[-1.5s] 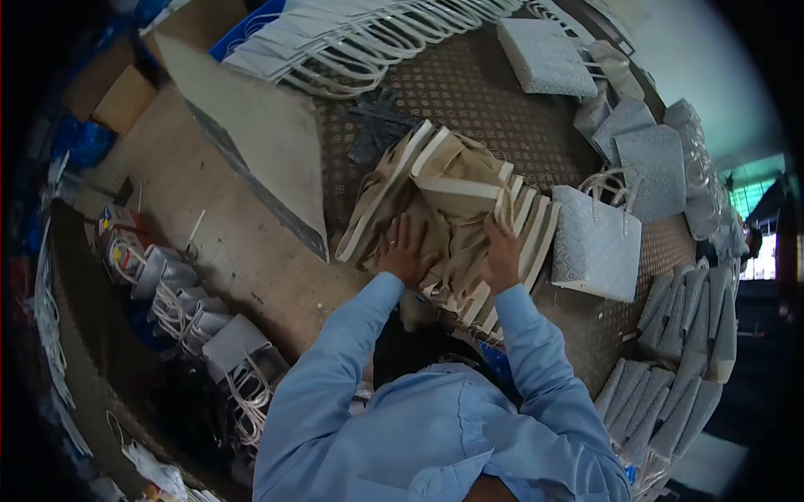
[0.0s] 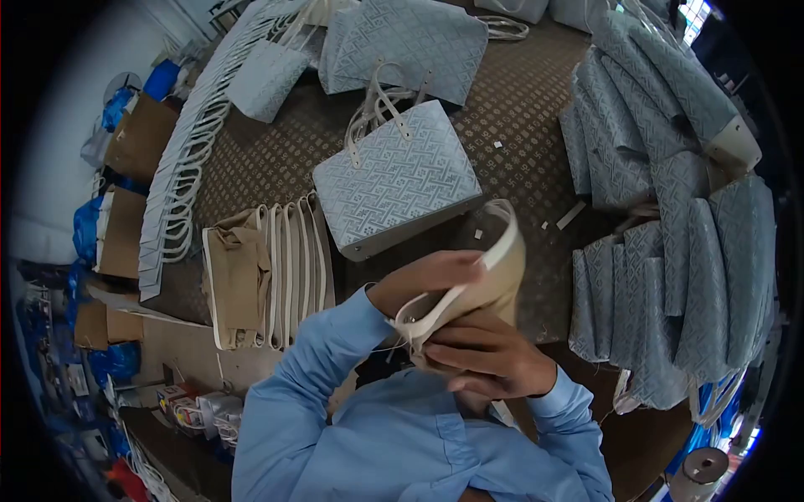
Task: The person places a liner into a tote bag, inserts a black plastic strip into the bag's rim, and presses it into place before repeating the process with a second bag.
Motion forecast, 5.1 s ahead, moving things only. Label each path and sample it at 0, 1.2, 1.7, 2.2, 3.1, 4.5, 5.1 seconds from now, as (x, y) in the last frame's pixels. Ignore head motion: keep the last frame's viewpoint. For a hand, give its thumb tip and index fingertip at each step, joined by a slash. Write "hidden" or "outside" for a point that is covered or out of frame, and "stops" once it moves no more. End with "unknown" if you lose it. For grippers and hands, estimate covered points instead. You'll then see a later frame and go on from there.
beige fabric liner with cream trim: (477, 291) (549, 279) (449, 167) (449, 167) (532, 221) (246, 302) (257, 292)
grey patterned tote bag: (397, 179) (420, 245) (421, 269) (418, 261) (364, 207) (442, 257) (427, 233)
left hand: (485, 264)/(505, 267) (381, 262)/(378, 242) (399, 254)/(392, 240) (351, 311)/(345, 303) (268, 200)/(260, 190) (402, 259)/(398, 243) (376, 251)/(380, 228)
right hand: (461, 369)/(450, 349) (565, 294)/(583, 259) (474, 258)/(486, 229) (488, 219)/(496, 220) (566, 263)/(559, 250) (255, 302)/(240, 304) (434, 222)/(429, 194)

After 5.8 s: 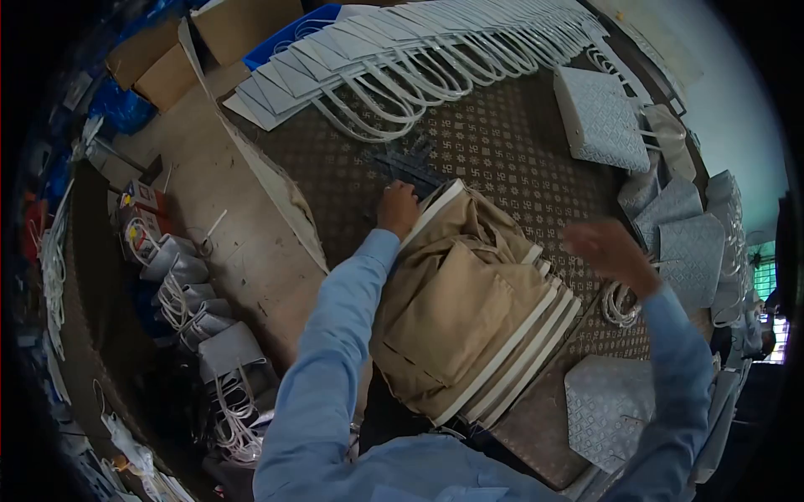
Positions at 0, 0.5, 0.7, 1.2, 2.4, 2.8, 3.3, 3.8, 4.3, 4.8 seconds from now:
grey patterned tote bag: (612, 408) (612, 408) (612, 408) (612, 408) (612, 408) (634, 438) (632, 436) (633, 433) (629, 431) (625, 424)
narrow black plastic strip: hidden hidden hidden (626, 463) (671, 446) (658, 435) (661, 432) (662, 426) (663, 428) (672, 446)
narrow black plastic strip: hidden hidden hidden hidden (690, 401) (662, 408) hidden hidden hidden (687, 399)
wide dark plastic strip: hidden (415, 153) (486, 120) hidden hidden hidden hidden hidden hidden hidden
left hand: (413, 197)/(409, 191) (411, 198)/(406, 192) (413, 184)/(410, 192) (646, 448)/(642, 430) (689, 406)/(693, 391) (656, 403)/(661, 394) (658, 398)/(669, 390) (659, 393)/(667, 385) (664, 390)/(664, 388) (682, 396)/(684, 389)
right hand: (569, 248)/(565, 232) (433, 168)/(439, 158) (481, 133)/(490, 131) (660, 489)/(667, 456) (651, 460)/(653, 453) (647, 454)/(648, 449) (650, 448)/(655, 447) (654, 443)/(657, 442) (654, 443)/(656, 444) (665, 463)/(677, 457)

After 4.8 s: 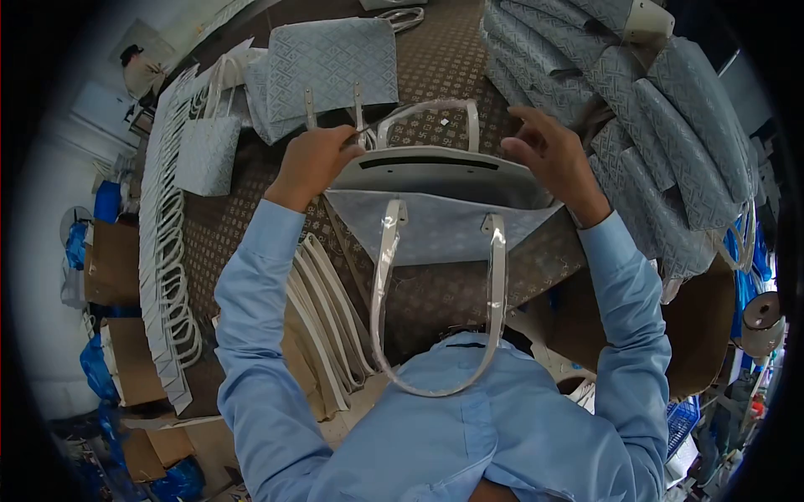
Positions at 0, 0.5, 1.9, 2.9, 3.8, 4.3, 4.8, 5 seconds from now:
grey patterned tote bag: (437, 207) (434, 207) (449, 229) (475, 251) (460, 218) (490, 108) (458, 82) (464, 84)
grey patterned tote bag: (333, 65) (333, 65) (333, 65) (333, 65) (333, 65) (333, 65) (318, 66) (310, 58)
narrow black plastic strip: (430, 161) (430, 161) hidden hidden (445, 171) (500, 79) (454, 47) (472, 49)
narrow black plastic strip: (374, 123) (429, 198) (455, 248) (487, 273) hidden hidden hidden hidden
left hand: (353, 145)/(346, 141) (392, 205)/(396, 195) (396, 240)/(406, 239) (411, 282)/(445, 271) (383, 221)/(373, 215) (349, 200)/(340, 189) (336, 153)/(332, 154) (224, 52)/(224, 75)
right hand: (505, 148)/(504, 116) (469, 202)/(467, 204) (519, 253)/(516, 253) (547, 280)/(536, 276) (555, 227)/(570, 224) (534, 125)/(546, 128) (499, 93)/(501, 80) (512, 91)/(513, 75)

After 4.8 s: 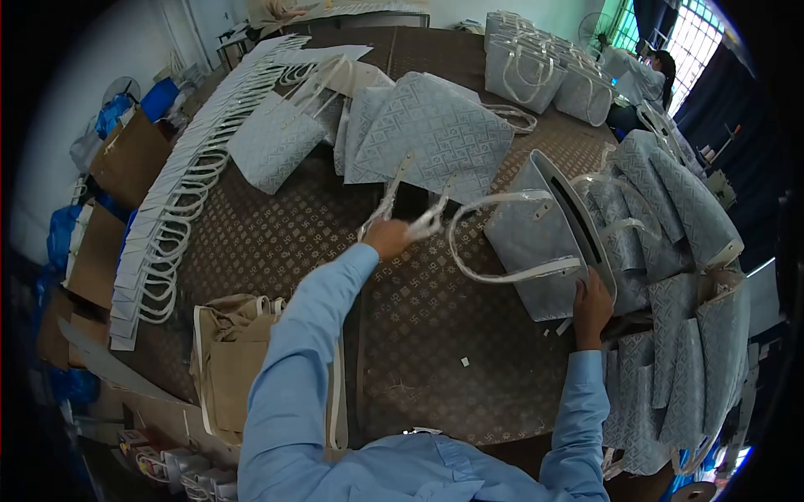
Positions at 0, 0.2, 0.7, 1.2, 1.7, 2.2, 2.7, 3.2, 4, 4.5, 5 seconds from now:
grey patterned tote bag: (549, 238) (550, 238) (545, 219) stops
grey patterned tote bag: (436, 141) (446, 143) (454, 384) (491, 385) (495, 344) (524, 351) (516, 327) stops
grey patterned tote bag: hidden (401, 171) (372, 409) (402, 404) (394, 324) (447, 362) (444, 369) stops
narrow black plastic strip: hidden hidden hidden hidden hidden hidden hidden hidden (104, 320) (240, 400) (250, 396)
narrow black plastic strip: hidden hidden hidden hidden hidden hidden hidden hidden (112, 322) (249, 403) (255, 398)
wide dark plastic strip: hidden hidden hidden hidden hidden hidden hidden hidden (113, 341) (238, 407) (252, 409)
left hand: (406, 238)/(401, 236) (384, 86)/(364, 109) (683, 177)/(570, 160) (616, 356)/(560, 351) (439, 392)/(394, 351) (487, 447)/(446, 412) (263, 426)/(255, 416) (180, 352)/(180, 353) (130, 358)/(138, 353) (249, 432)/(249, 426) (247, 430)/(255, 418)
right hand: (582, 279)/(590, 269) (590, 278)/(600, 264) (583, 343)/(590, 317) (472, 446)/(501, 406) (493, 349)/(468, 357) (542, 406)/(527, 395) (501, 500)/(526, 484) (254, 450)/(247, 437) (174, 389)/(168, 363) (255, 429)/(268, 435) (249, 426)/(260, 428)

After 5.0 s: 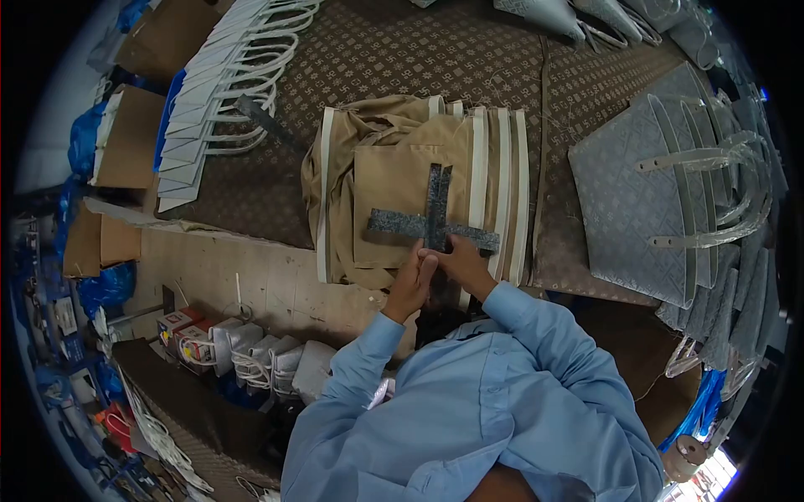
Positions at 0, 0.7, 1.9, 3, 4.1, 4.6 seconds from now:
grey patterned tote bag: (691, 188) (691, 188) (668, 203) (663, 197) (658, 195) (657, 193)
narrow black plastic strip: (433, 211) (557, 212) (745, 296) hidden (713, 194) (712, 196)
narrow black plastic strip: (442, 213) (537, 225) (741, 321) hidden (717, 202) (714, 224)
wide dark plastic strip: (433, 230) (403, 227) hidden hidden hidden hidden
left hand: (434, 257)/(429, 243) (380, 224)/(372, 228) (747, 108)/(743, 133) (705, 155)/(706, 152) (700, 157)/(704, 144) (699, 151)/(701, 140)
right hand: (426, 254)/(436, 257) (542, 290)/(533, 274) (735, 312)/(732, 297) (713, 224)/(710, 225) (712, 238)/(715, 248) (713, 245)/(716, 246)

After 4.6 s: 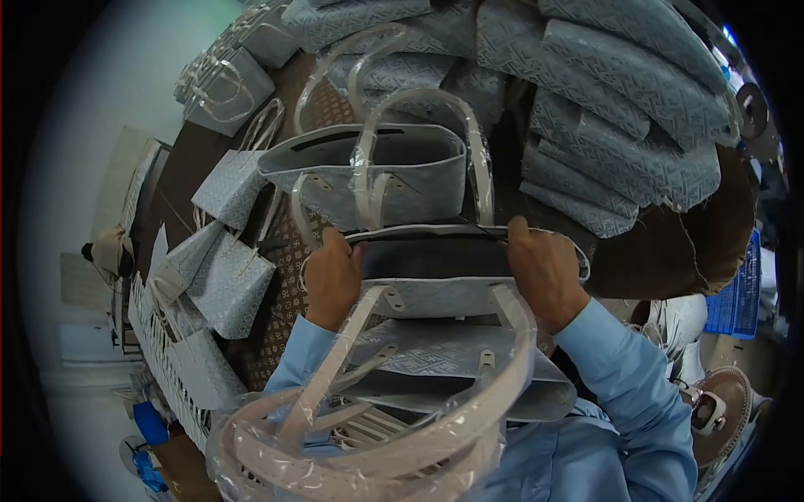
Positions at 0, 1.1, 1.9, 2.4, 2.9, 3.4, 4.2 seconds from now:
grey patterned tote bag: (440, 270) (446, 275) (442, 274) (449, 273) (451, 270) (460, 271) (505, 272)
narrow black plastic strip: (433, 237) hidden (437, 244) (444, 246) (452, 238) (471, 237) (513, 237)
narrow black plastic strip: (484, 233) hidden hidden (456, 253) (458, 236) (456, 240) (530, 209)
left hand: (362, 246)/(342, 248) (359, 277)/(355, 236) (373, 268)/(362, 249) (388, 263)/(382, 240) (389, 249)/(372, 249) (457, 243)/(444, 221) (485, 252)/(463, 230)
right hand: (519, 244)/(523, 241) (552, 266)/(546, 259) (533, 250)/(534, 248) (536, 248)/(532, 244) (545, 248)/(537, 243) (548, 256)/(536, 239) (611, 239)/(602, 207)

